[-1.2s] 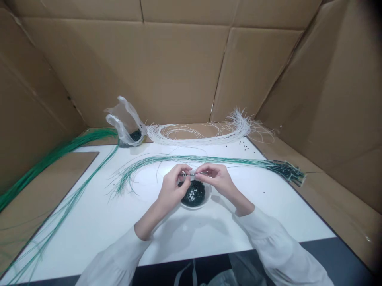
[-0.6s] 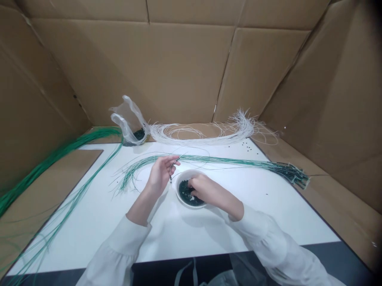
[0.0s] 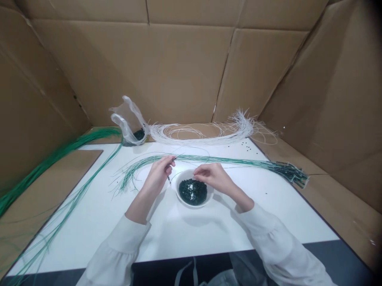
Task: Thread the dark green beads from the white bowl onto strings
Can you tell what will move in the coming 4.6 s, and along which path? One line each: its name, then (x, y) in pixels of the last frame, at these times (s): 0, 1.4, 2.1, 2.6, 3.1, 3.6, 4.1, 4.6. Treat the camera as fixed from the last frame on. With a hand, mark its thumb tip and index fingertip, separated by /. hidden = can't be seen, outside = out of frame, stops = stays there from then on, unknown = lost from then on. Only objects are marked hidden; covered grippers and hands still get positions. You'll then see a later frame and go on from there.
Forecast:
thin green string with beads: (169, 172) (188, 170) (192, 171) stops
pinch of dark green beads: (194, 176) (199, 169) stops
left hand: (174, 156)/(176, 158) (189, 167)/(190, 171) (193, 171)/(193, 174) (193, 172)/(194, 175) (192, 173)/(193, 176) (193, 172)/(194, 174) (194, 173)/(196, 175) (194, 175)/(196, 175)
right hand: (195, 177)/(193, 177) (201, 171)/(199, 168) (202, 171)/(200, 167) (203, 171)/(200, 168) (203, 170)/(201, 167) (202, 171)/(200, 167) (202, 172)/(200, 165) (202, 172)/(201, 162)

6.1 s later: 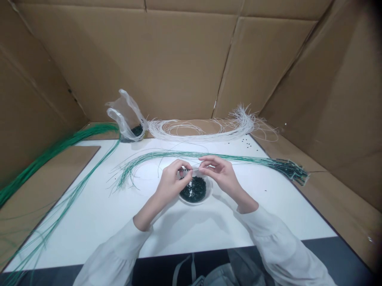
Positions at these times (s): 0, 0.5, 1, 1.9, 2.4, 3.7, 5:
pinch of dark green beads: (200, 168) (200, 165) (198, 167) (202, 164) (201, 165) (193, 163) (196, 165)
left hand: (190, 171)/(192, 171) (192, 169)/(193, 170) (192, 172)/(194, 172) (191, 169)/(193, 171) (191, 171)/(192, 172) (190, 163)/(192, 166) (195, 169)/(199, 167)
right hand: (201, 170)/(200, 161) (201, 168)/(199, 164) (200, 171)/(197, 167) (204, 168)/(204, 168) (202, 166)/(203, 168) (196, 167)/(190, 166) (197, 168)/(196, 165)

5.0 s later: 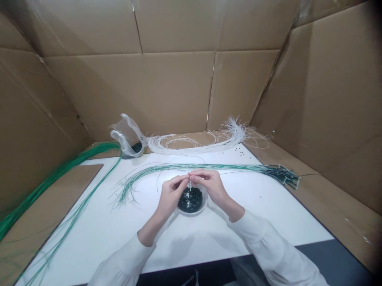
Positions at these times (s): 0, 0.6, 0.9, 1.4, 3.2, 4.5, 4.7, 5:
thin green string with beads: (189, 177) (187, 176) (191, 170) (206, 162) (209, 154) hidden hidden hidden
white string: hidden hidden hidden hidden hidden hidden (219, 146) (207, 133)
left hand: (189, 180)/(193, 178) (187, 178)/(191, 175) (194, 175)/(190, 165) (189, 175)/(190, 175) (168, 153)/(166, 155) (185, 167)/(185, 165) (188, 166)/(190, 164) (195, 155)/(194, 144)
right hand: (190, 179)/(190, 176) (189, 176)/(188, 172) (194, 169)/(192, 167) (224, 154)/(223, 153) (267, 157)/(270, 161) unknown

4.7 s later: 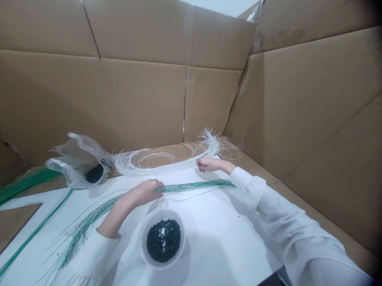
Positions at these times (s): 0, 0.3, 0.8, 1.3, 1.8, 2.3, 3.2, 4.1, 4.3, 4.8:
white string: (196, 162) (183, 152) (201, 128) (175, 139) (144, 169) (144, 171) hidden hidden hidden hidden
thin green string: hidden hidden hidden hidden hidden hidden outside outside (19, 119) (135, 158)
left hand: (163, 193)/(165, 188) (171, 178)/(169, 164) (137, 151)/(135, 155) (76, 157)/(79, 160) (89, 172)/(90, 175) (111, 189)/(116, 192) outside outside outside (100, 192)/(115, 177)
right hand: (200, 167)/(200, 169) (192, 146)/(193, 147) (281, 107)/(278, 108) (263, 137)/(262, 138) (184, 160)/(182, 165) (166, 155)/(164, 161) outside outside (10, 103)/(29, 106) (144, 138)/(143, 139)

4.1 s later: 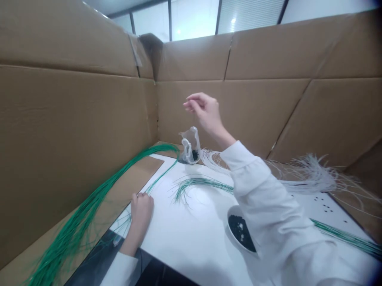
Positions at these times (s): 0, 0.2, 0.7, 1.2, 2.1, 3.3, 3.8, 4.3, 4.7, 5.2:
thin green string: (186, 111) (221, 112) (251, 150) (252, 154) (253, 169) (191, 170) (191, 165) (193, 161) (230, 156) (257, 166)
left hand: (150, 197)/(149, 202) (158, 187)/(152, 177) (238, 161)/(236, 158) (220, 140)/(226, 144) (258, 174)/(253, 178) (192, 150)/(191, 154) (191, 144)/(193, 147) (196, 147)/(198, 149) (228, 153)/(229, 156) (256, 169)/(257, 172)
right hand: (189, 100)/(187, 101) (227, 105)/(225, 106) (268, 137)/(262, 138) (279, 165)/(273, 166) (256, 169)/(251, 172) (198, 200)/(198, 197) (191, 183)/(193, 183) (190, 172)/(192, 173) (234, 158)/(231, 159) (265, 164)/(261, 165)

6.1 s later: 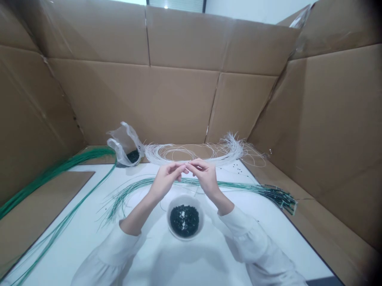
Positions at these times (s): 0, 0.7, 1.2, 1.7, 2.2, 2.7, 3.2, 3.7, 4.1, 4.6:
thin green string: (185, 165) (178, 180) (173, 184) (176, 176) (184, 163) (182, 189) (183, 198) (184, 198) (184, 192) (186, 191)
pinch of dark green beads: hidden hidden hidden hidden (193, 165) (189, 188) (189, 195) (189, 196) (189, 192) (190, 189)
left hand: (186, 167)/(189, 170) (178, 181)/(179, 184) (174, 183)/(173, 189) (175, 174)/(177, 177) (184, 165)/(186, 166) (181, 189)/(182, 193) (182, 201)/(183, 202) (182, 202)/(183, 202) (182, 195)/(184, 198) (184, 193)/(185, 197)
right hand: (187, 165)/(187, 167) (182, 180)/(184, 184) (183, 218)/(181, 214) (184, 228)/(183, 224) (196, 169)/(193, 166) (192, 188)/(189, 187) (191, 197)/(190, 193) (192, 198)/(190, 195) (195, 195)/(193, 193) (192, 190)/(189, 188)

